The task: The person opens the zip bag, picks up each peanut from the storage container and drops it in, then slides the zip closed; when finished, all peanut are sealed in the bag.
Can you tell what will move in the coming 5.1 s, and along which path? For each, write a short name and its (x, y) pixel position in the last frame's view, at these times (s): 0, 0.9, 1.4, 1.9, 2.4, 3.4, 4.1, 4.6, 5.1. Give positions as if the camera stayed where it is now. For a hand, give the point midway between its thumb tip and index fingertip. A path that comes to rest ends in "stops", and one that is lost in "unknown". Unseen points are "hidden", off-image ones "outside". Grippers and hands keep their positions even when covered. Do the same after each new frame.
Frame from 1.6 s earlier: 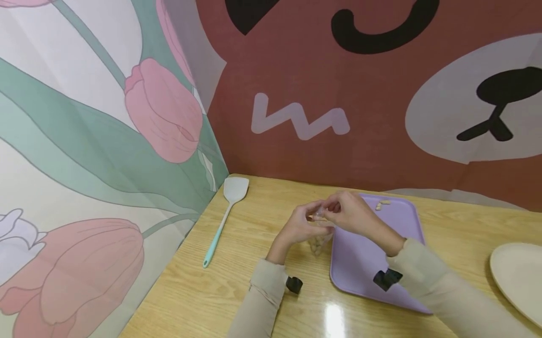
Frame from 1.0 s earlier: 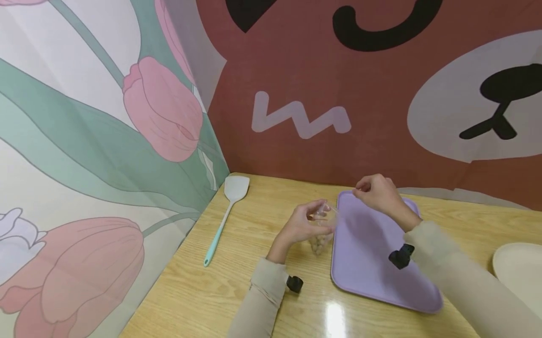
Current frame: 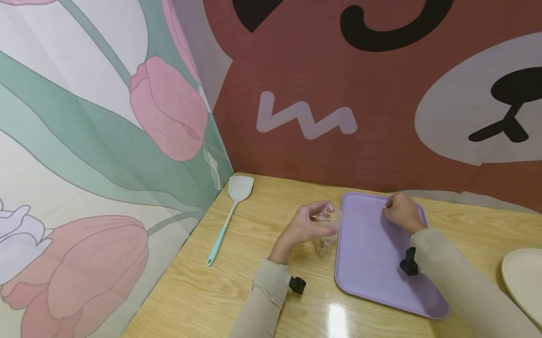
peanut: (392, 204) (392, 204) (392, 204) (392, 204) hidden hidden (348, 199) (333, 208) (331, 213)
right hand: (388, 210) (338, 206) (334, 210) (338, 208) (385, 197) (392, 206) (351, 202) (337, 211) (337, 216)

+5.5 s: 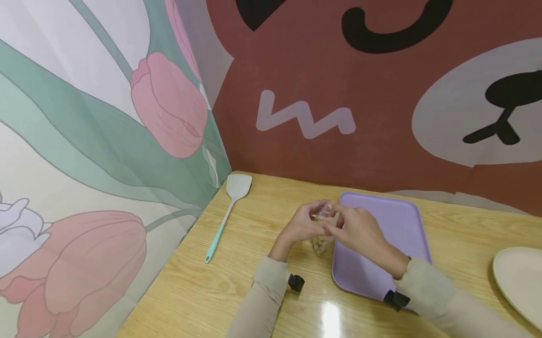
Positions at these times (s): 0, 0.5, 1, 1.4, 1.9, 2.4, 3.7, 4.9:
clear zip bag: (322, 231) (332, 221) (348, 221) (341, 233) (350, 228) (347, 228) (348, 225) (350, 224)
left hand: (334, 215) (327, 202) (331, 200) (341, 208) (343, 208) (343, 206) stops
right hand: (328, 222) (350, 212) (377, 201) (349, 209) (348, 211) (348, 210) (362, 212) (382, 215)

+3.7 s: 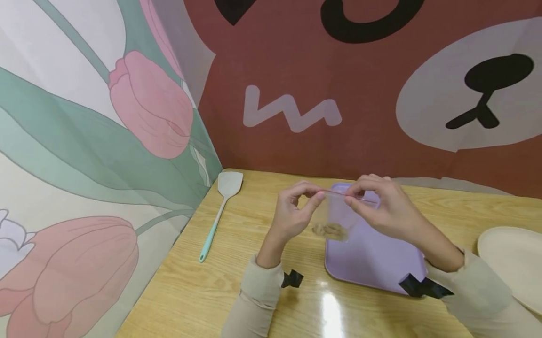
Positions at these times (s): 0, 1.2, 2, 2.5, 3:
clear zip bag: (335, 216) (338, 215) (339, 215) (343, 217) (313, 231)
left hand: (326, 195) (327, 195) (332, 198) (327, 195) (300, 211)
right hand: (349, 202) (368, 204) (334, 203) (369, 208) (340, 222)

